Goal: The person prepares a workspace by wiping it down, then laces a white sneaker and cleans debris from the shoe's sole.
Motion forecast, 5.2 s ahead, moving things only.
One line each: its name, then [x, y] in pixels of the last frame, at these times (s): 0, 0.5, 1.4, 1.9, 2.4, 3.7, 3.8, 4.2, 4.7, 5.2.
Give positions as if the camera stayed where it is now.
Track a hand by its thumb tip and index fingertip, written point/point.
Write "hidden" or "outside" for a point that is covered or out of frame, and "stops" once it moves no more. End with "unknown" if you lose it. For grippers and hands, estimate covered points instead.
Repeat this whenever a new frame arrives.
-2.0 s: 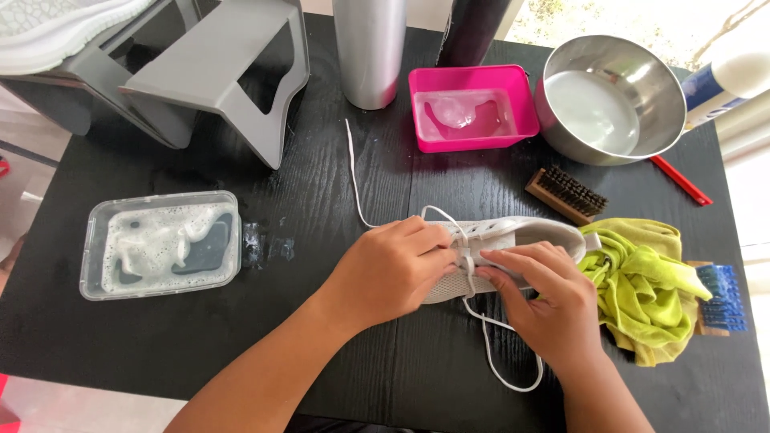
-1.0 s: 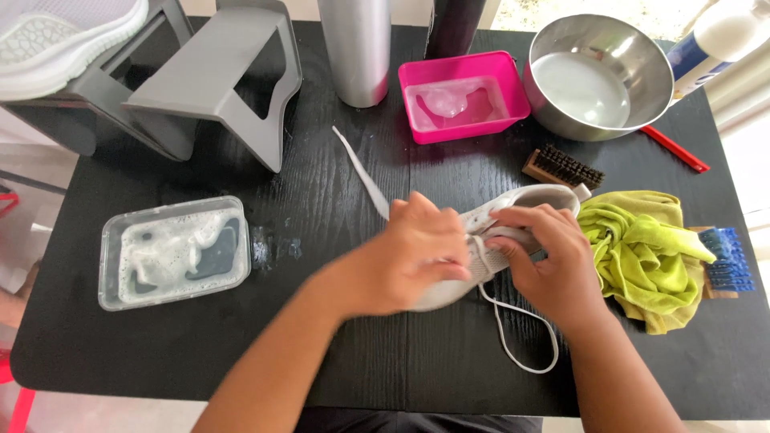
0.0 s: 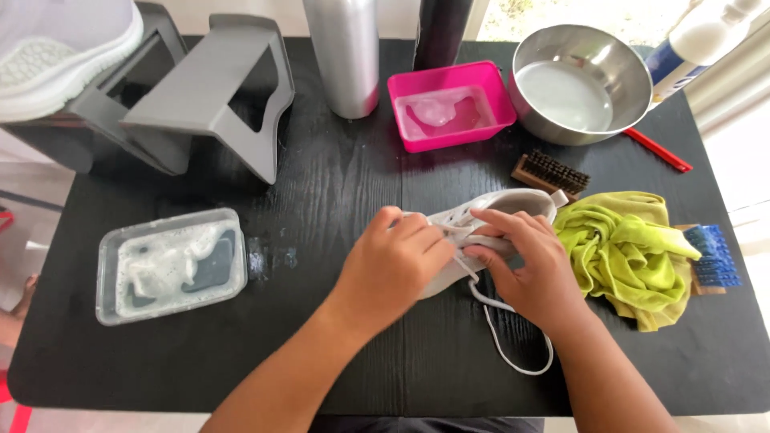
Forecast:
white sneaker with dirty sole: [475, 238] [456, 242] [466, 237] [463, 236] [463, 236] [472, 229] [474, 229] [483, 218] [474, 233] [467, 231]
white shoelace: [462, 260] [418, 233] [460, 248] [456, 250] [437, 230] [449, 227] [451, 225] [465, 226] [450, 231] [464, 243]
left hand: [435, 239]/[435, 262] [327, 184]/[329, 182] [460, 277]/[440, 283] [447, 267]/[434, 272] [456, 263]/[448, 269] [450, 258]/[435, 270] [449, 258]/[437, 276] [446, 269]/[430, 281] [385, 189]/[375, 171] [444, 247]/[437, 248]
right hand: [470, 249]/[474, 216] [472, 246]/[473, 214] [471, 244]/[479, 210] [468, 244]/[475, 216] [468, 249]/[471, 233] [469, 260]/[469, 240] [466, 257]/[466, 242] [477, 245]/[476, 229] [483, 256]/[469, 260] [489, 237]/[482, 221]

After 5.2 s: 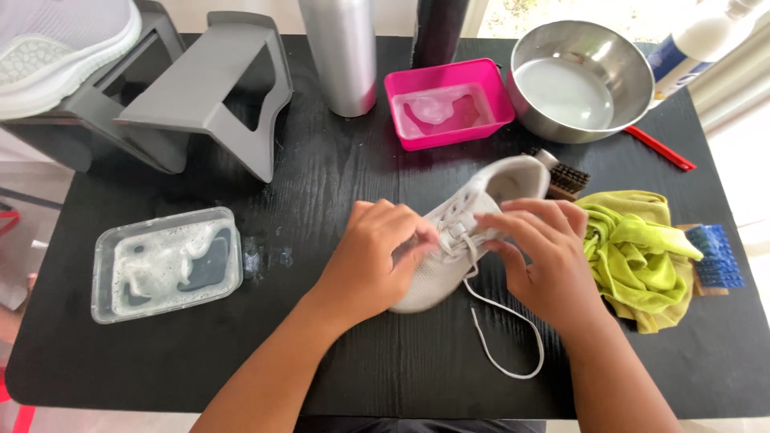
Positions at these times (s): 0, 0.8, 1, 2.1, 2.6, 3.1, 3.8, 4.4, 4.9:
white shoelace: [460, 243] [441, 250] [431, 252] [427, 240] [442, 259] [436, 255] [444, 245] [424, 237] [347, 213]
left hand: [439, 247]/[432, 248] [417, 230]/[417, 234] [397, 228]/[397, 229] [387, 194]/[377, 199] [441, 216]/[437, 215] [377, 172]/[376, 169] [440, 210]/[441, 193] [436, 202]/[439, 182] [453, 209]/[437, 219]
right hand: [486, 237]/[479, 221] [483, 255]/[457, 260] [471, 256]/[446, 265] [463, 245]/[454, 252] [458, 257]/[458, 254] [465, 255]/[458, 250] [461, 252]/[460, 245] [461, 253]/[456, 252] [456, 252]/[458, 216]

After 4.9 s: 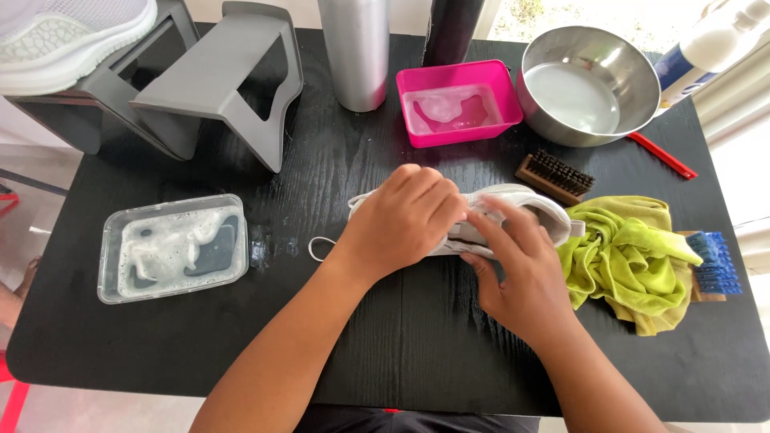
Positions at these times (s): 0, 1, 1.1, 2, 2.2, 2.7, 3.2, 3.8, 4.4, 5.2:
white sneaker with dirty sole: [467, 225] [460, 216] [457, 216] [461, 218] [458, 219] [458, 221] [447, 230] [489, 248] [484, 242] [478, 247]
white shoelace: [359, 202] [428, 224] [431, 239] [358, 204] [401, 250] [425, 237] [267, 144] [434, 210] [456, 224] [444, 267]
left hand: [463, 201]/[446, 211] [428, 261]/[422, 256] [435, 314]/[419, 317] [158, 123]/[175, 133] [354, 182]/[393, 163] [366, 239]/[378, 242] outside [444, 224]/[451, 180] [440, 207]/[454, 216] [436, 250]/[432, 256]
right hand: [462, 246]/[466, 210] [466, 243]/[485, 220] [466, 245]/[487, 221] [480, 244]/[456, 221] [478, 243]/[456, 219] [483, 241]/[458, 221] [470, 254]/[451, 234] [477, 247]/[506, 200] [475, 237]/[480, 226] [476, 235]/[478, 221]

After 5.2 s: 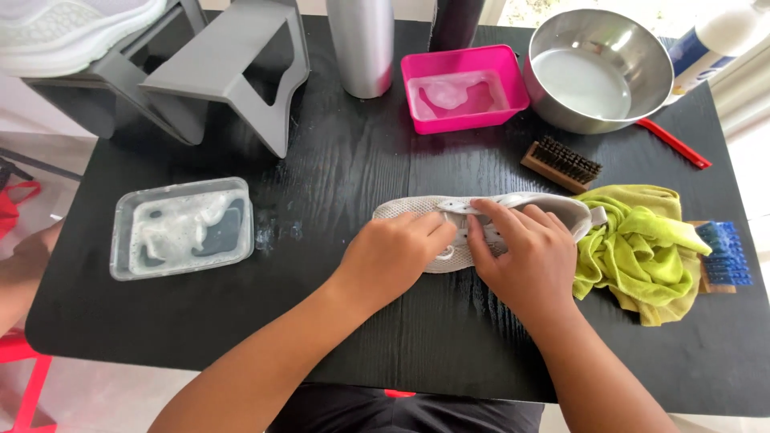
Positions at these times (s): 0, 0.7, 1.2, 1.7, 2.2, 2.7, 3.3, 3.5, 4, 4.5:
white sneaker with dirty sole: [479, 231] [481, 236] [474, 237] [475, 236] [491, 227] [472, 196] [432, 178] [449, 185] [495, 205] [490, 201]
white shoelace: [445, 253] [434, 298] [277, 102] [293, 192] stops
white sneaker with clean sole: [70, 31] [70, 31] [70, 31] [70, 31] [70, 31] [70, 31] [70, 31] [70, 31] [70, 31] outside
left hand: [437, 233]/[433, 239] [438, 238]/[446, 253] [218, 22]/[232, 63] [361, 185]/[350, 127] [457, 266]/[455, 195] [403, 188]/[462, 209] [389, 179]/[443, 189] [421, 218]/[439, 190] [85, 16]/outside [33, 33]/outside
right hand: [477, 219]/[479, 205] [474, 227]/[477, 209] [471, 223]/[469, 207] [496, 227]/[498, 204] [602, 180]/[583, 154] [479, 252]/[520, 169] [505, 217]/[509, 188] [515, 226]/[513, 170] [514, 225]/[487, 185] [512, 221]/[482, 189]

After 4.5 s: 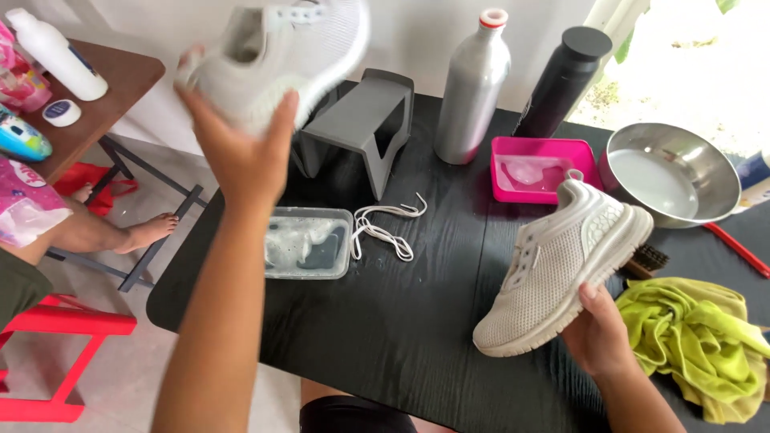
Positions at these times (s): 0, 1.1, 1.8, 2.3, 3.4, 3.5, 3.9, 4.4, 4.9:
white sneaker with dirty sole: [563, 267] [621, 262] [573, 270] [585, 268] [587, 266] [587, 265] [587, 265] [589, 263] [605, 264]
white sneaker with clean sole: [274, 63] [477, 226] [477, 224] [498, 232] [507, 236] [509, 236] [510, 237] [512, 236] [489, 228]
left hand: [290, 97]/[202, 54] [417, 271]/[459, 271] [422, 269]/[461, 273] [433, 265]/[473, 278] [437, 264]/[476, 280] [437, 264]/[476, 281] [438, 264]/[476, 282] [437, 264]/[475, 284] [445, 279]/[441, 260]
right hand: [584, 287]/[555, 255] [667, 266]/[629, 235] [605, 278]/[604, 239] [614, 278]/[618, 238] [620, 276]/[615, 235] [620, 276]/[615, 235] [620, 277]/[613, 235] [622, 279]/[616, 238] [659, 289]/[627, 241]

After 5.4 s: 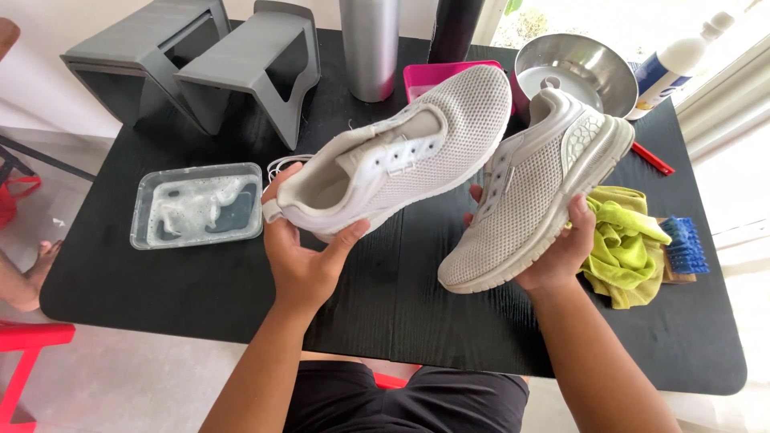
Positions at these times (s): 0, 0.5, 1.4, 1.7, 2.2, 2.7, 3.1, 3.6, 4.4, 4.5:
white sneaker with dirty sole: [538, 192] [511, 195] [487, 194] [445, 216] [417, 235] [407, 205] [411, 195] [419, 197] stops
white sneaker with clean sole: [391, 154] [115, 66] [124, 34] [124, 34] [124, 34] [124, 34] hidden hidden hidden hidden
left hand: [364, 221]/[290, 169] [146, 104]/[2, 86] [184, 84]/[98, 71] [431, 188]/[422, 128] [386, 164]/[411, 145] [378, 163]/[394, 135] [388, 163]/[391, 137] [410, 170]/[396, 136] [411, 169]/[392, 135] [411, 168]/[390, 136]
right hand: [589, 196]/[524, 153] [549, 207]/[491, 156] [499, 194]/[489, 174] [500, 202]/[462, 173] [460, 208]/[458, 194] [455, 187]/[454, 180] [459, 193]/[454, 185] [456, 181]/[453, 180] [462, 182]/[459, 174] [454, 182]/[455, 169]

